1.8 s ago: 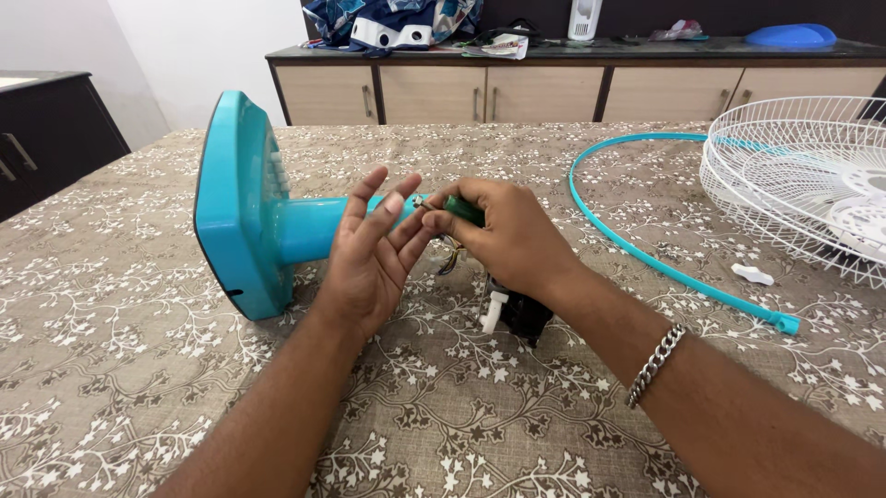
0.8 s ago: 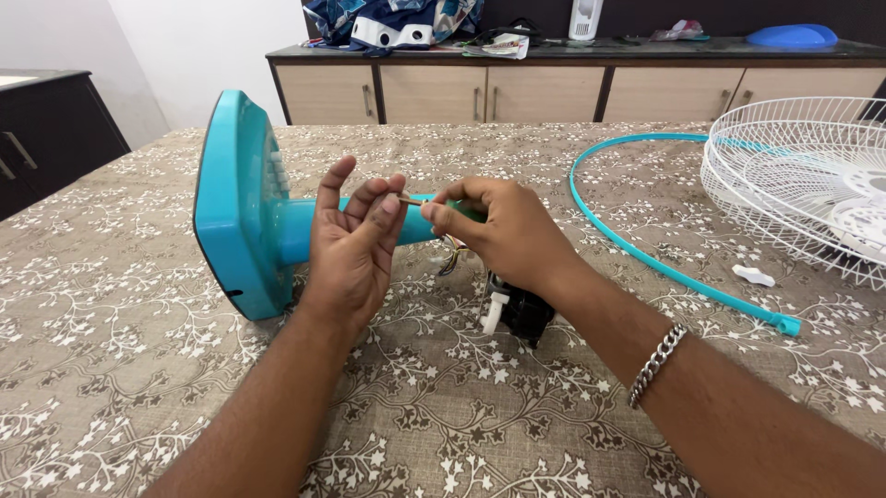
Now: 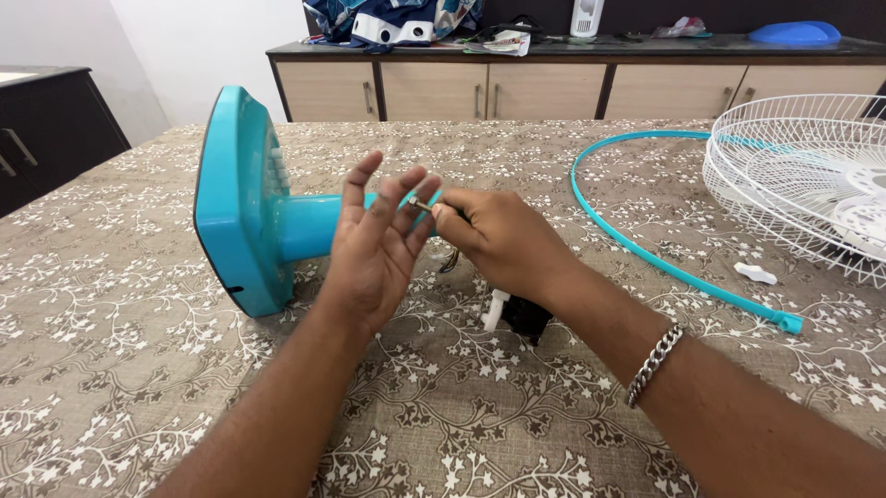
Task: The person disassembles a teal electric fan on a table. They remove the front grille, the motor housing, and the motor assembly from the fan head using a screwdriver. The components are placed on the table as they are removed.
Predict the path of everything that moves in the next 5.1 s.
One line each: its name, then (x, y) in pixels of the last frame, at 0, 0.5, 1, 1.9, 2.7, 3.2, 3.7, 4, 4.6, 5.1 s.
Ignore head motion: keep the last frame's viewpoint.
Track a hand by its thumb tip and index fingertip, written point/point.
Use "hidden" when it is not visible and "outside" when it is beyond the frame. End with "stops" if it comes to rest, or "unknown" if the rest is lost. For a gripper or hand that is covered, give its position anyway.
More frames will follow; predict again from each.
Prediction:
teal fan base with neck: (270, 223) (270, 223) (270, 223) (270, 223) (270, 223) (273, 223) (252, 221) (226, 212) (210, 255) (219, 220)
fan motor with white bracket: (523, 306) (523, 306) (523, 306) (523, 306) (523, 306) (523, 306) (541, 285) (535, 279) (526, 242) (543, 221)
green-handled screwdriver: hidden hidden hidden (462, 216) (727, 124) (743, 228) (626, 226) (547, 224) (558, 172) (596, 169)
metal bolt: (421, 206) (437, 209) (434, 202) (437, 215) (679, 128) (696, 262) (700, 263) (702, 265) (709, 268) (709, 268)
left hand: (387, 192)/(379, 165) (410, 200)/(403, 169) (410, 207)/(402, 171) (418, 208)/(409, 177) (426, 239)/(433, 251) (385, 210)/(411, 227) (377, 211)/(408, 214) (370, 201)/(391, 197) (340, 195)/(361, 180) (352, 200)/(369, 196)
right hand: (436, 215)/(442, 226) (445, 207)/(442, 214) (445, 206)/(452, 224) (443, 213)/(449, 222) (696, 138)/(703, 149) (717, 250)/(730, 246) (571, 212)/(576, 235) (534, 234)/(520, 246) (535, 166)/(526, 192) (574, 148)/(561, 171)

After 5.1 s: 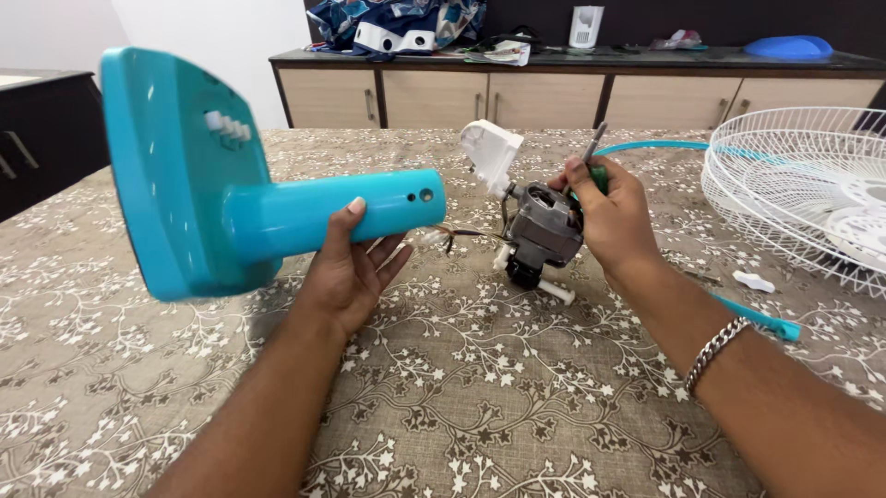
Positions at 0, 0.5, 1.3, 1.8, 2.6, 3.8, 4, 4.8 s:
teal fan base with neck: (228, 224) (224, 243) (234, 214) (244, 206) (295, 212) stops
fan motor with white bracket: (544, 230) (529, 225) (524, 241) (530, 246) (526, 244) (517, 254) (516, 255) (526, 244)
green-handled screwdriver: (595, 180) (582, 185) (583, 199) (583, 197) (576, 194) (550, 204) (550, 205) (561, 186)
left hand: (357, 206)/(373, 202) (306, 209)/(361, 186) (304, 193)/(349, 189) (258, 200)/(315, 200) (303, 202)/(334, 255) (429, 204)/(436, 227) (430, 194)/(434, 234) (425, 177)/(433, 194)
right hand: (574, 159)/(561, 181) (555, 166)/(548, 179) (563, 177)/(544, 201) (560, 179)/(542, 203) (552, 177)/(543, 202) (511, 212)/(506, 203) (512, 212)/(506, 202) (527, 180)/(519, 191)

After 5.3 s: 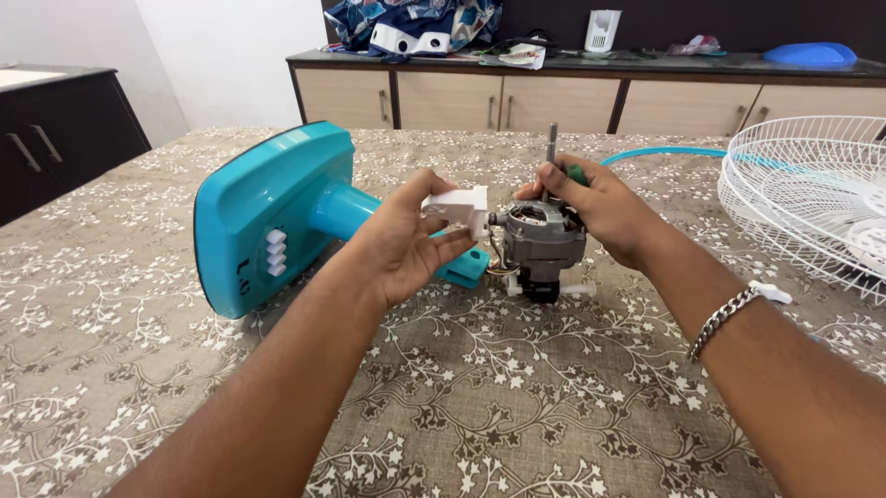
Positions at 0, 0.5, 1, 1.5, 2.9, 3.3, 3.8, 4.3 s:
teal fan base with neck: (316, 208) (316, 208) (316, 208) (316, 208) (316, 208) (316, 208) (314, 204) (276, 192)
fan motor with white bracket: (541, 238) (541, 235) (538, 234) (540, 240) (549, 245) (552, 245) (540, 233) (507, 251)
green-handled screwdriver: (574, 176) (572, 178) (569, 176) (585, 189) (602, 199) (607, 194) (591, 207) (548, 261)
left hand: (446, 177)/(458, 189) (463, 167)/(468, 208) (466, 175)/(467, 197) (473, 208)/(469, 205) (472, 197)/(475, 192) (350, 211)/(331, 215) (416, 215)/(427, 229) (374, 191)/(382, 208)
right hand: (544, 168)/(531, 190) (546, 169)/(534, 183) (543, 163)/(535, 178) (564, 175)/(553, 196) (579, 180)/(566, 204) (585, 171)/(571, 190) (560, 189)/(555, 195) (513, 273)/(521, 256)

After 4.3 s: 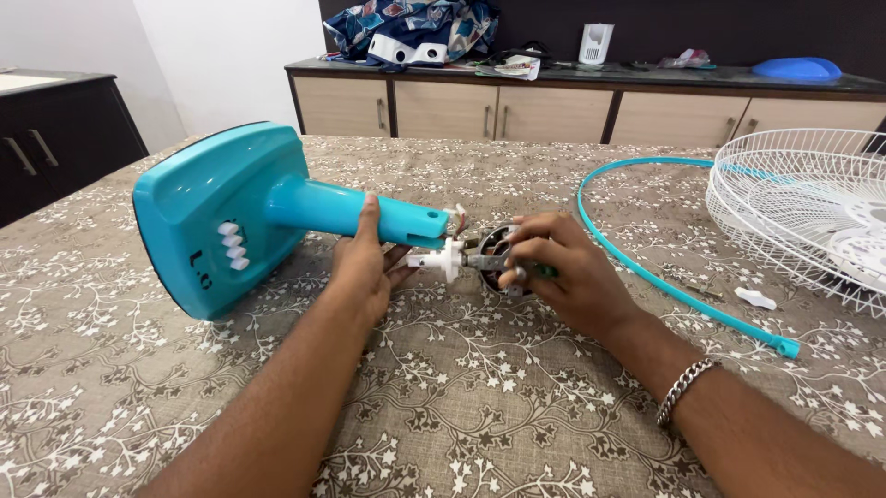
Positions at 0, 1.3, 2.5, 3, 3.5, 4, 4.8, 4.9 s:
teal fan base with neck: (274, 202) (262, 198) (232, 197) (223, 193) (224, 188) (240, 194) (229, 189) (229, 189)
fan motor with white bracket: (501, 260) (497, 270) (526, 236) (533, 227) stops
green-handled screwdriver: (541, 270) hidden (576, 245) (582, 240) stops
left hand: (370, 200)/(378, 217) (358, 203)/(356, 208) (322, 191)/(347, 196) (300, 188)/(345, 182) (299, 182)/(345, 179) (434, 219)/(370, 191) (368, 181)/(358, 177) (374, 182)/(358, 176)
right hand: (508, 281)/(515, 265) (523, 236)/(536, 239) (532, 256)/(548, 211) (543, 246)/(557, 204) (539, 238)/(558, 201) (539, 247)/(560, 209) (544, 226)/(553, 201) (544, 225)/(553, 203)

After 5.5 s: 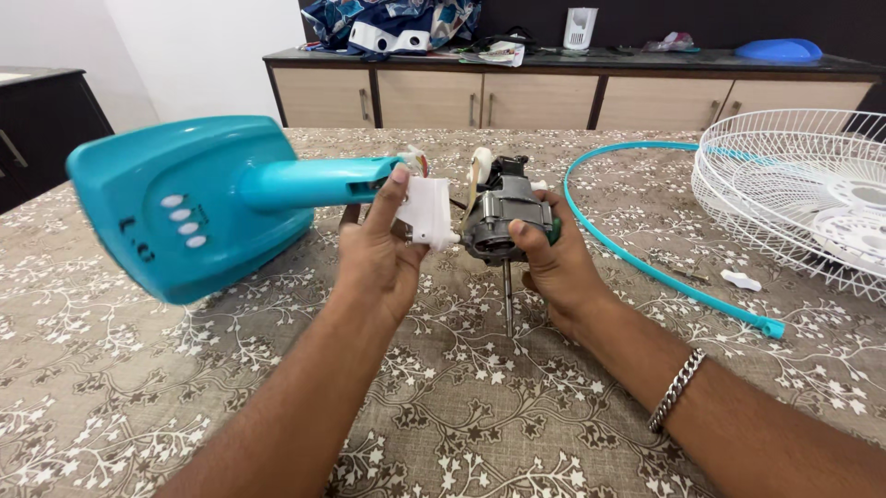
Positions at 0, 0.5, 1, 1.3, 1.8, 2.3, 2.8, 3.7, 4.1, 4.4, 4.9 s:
teal fan base with neck: (249, 187) (220, 193) (201, 199) (196, 197) (198, 204) (190, 192) (174, 188) (193, 195) (188, 195) (194, 200) (186, 203)
fan motor with white bracket: (501, 221) (501, 231) (500, 228) (500, 229) (498, 235) (508, 230) (514, 219) (496, 236) (491, 240) stops
green-handled screwdriver: (554, 230) (550, 233) (552, 229) (551, 230) (548, 232) (557, 233) (565, 232) (548, 233) (578, 211) (580, 227) (584, 258)
left hand: (400, 175)/(393, 179) (398, 191)/(384, 194) (364, 189)/(361, 185) (364, 190)/(366, 187) (400, 209)/(375, 194) (347, 187)/(364, 186) (349, 179)/(366, 167) (387, 198)/(382, 195) (380, 197)/(372, 197) (381, 201)/(384, 197) (377, 203)/(344, 176)
right hand: (514, 225)/(529, 199) (508, 224)/(519, 206) (510, 221)/(519, 202) (508, 222)/(518, 205) (508, 222)/(515, 213) (513, 224)/(525, 200) (521, 230)/(541, 197) (512, 220)/(514, 223) (557, 226)/(559, 202) (525, 287)/(526, 203) (474, 292)/(469, 223)

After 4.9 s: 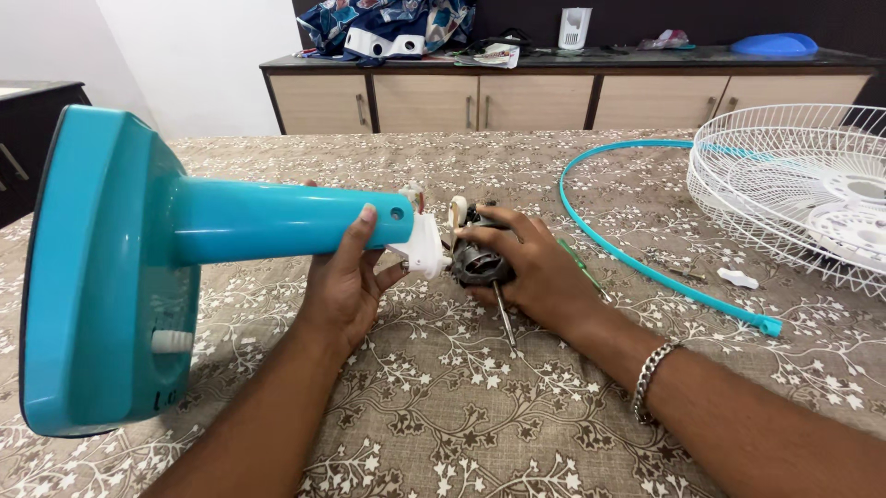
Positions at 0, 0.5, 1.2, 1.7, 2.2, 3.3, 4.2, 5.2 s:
teal fan base with neck: (177, 221) (191, 223) (188, 208) (199, 232) (205, 229) (176, 220) (221, 190) (264, 190)
left hand: (369, 215)/(336, 189) (389, 224)/(387, 203) (351, 211)/(359, 216) (370, 234)/(383, 214) (367, 234)/(365, 204) (356, 213)/(358, 187) (340, 207)/(364, 220) (351, 235)/(358, 249)
right hand: (470, 301)/(462, 232) (478, 284)/(485, 218) (466, 282)/(468, 221) (461, 301)/(469, 238) (457, 324)/(486, 212) (486, 307)/(522, 213) (512, 315)/(498, 220) (489, 311)/(465, 237)

